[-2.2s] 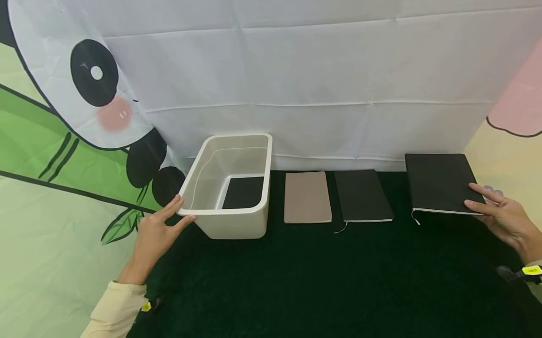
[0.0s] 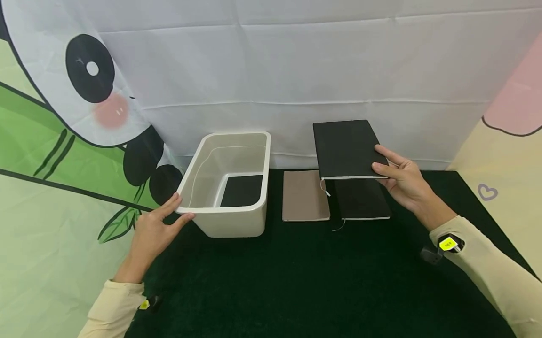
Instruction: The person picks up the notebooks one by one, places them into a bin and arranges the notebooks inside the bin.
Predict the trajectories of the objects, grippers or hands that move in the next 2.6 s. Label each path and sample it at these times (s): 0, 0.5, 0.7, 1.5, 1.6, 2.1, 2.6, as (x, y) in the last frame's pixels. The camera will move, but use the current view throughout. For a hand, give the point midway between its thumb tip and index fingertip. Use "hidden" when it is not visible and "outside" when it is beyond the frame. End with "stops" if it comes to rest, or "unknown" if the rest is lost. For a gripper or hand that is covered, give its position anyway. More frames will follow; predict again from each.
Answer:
black notebook: (348, 149) (318, 142) (305, 141) (263, 145) (257, 147) (241, 152) hidden
right hand: (365, 155) (332, 148) (319, 147) (274, 149) (267, 149) (246, 151) unknown

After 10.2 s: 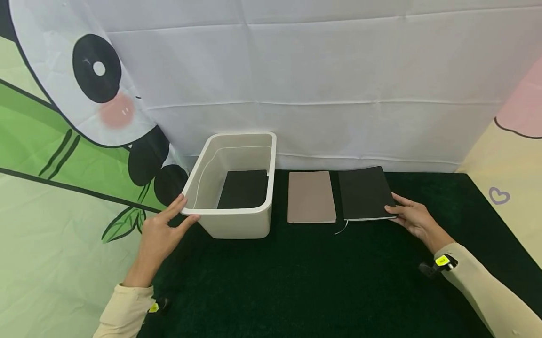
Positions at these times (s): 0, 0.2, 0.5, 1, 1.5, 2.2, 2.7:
black notebook: (367, 193) (367, 193) (370, 191) (373, 184) (371, 177) (353, 161) hidden
right hand: (379, 200) (381, 200) (385, 198) (388, 191) (388, 183) (375, 166) unknown

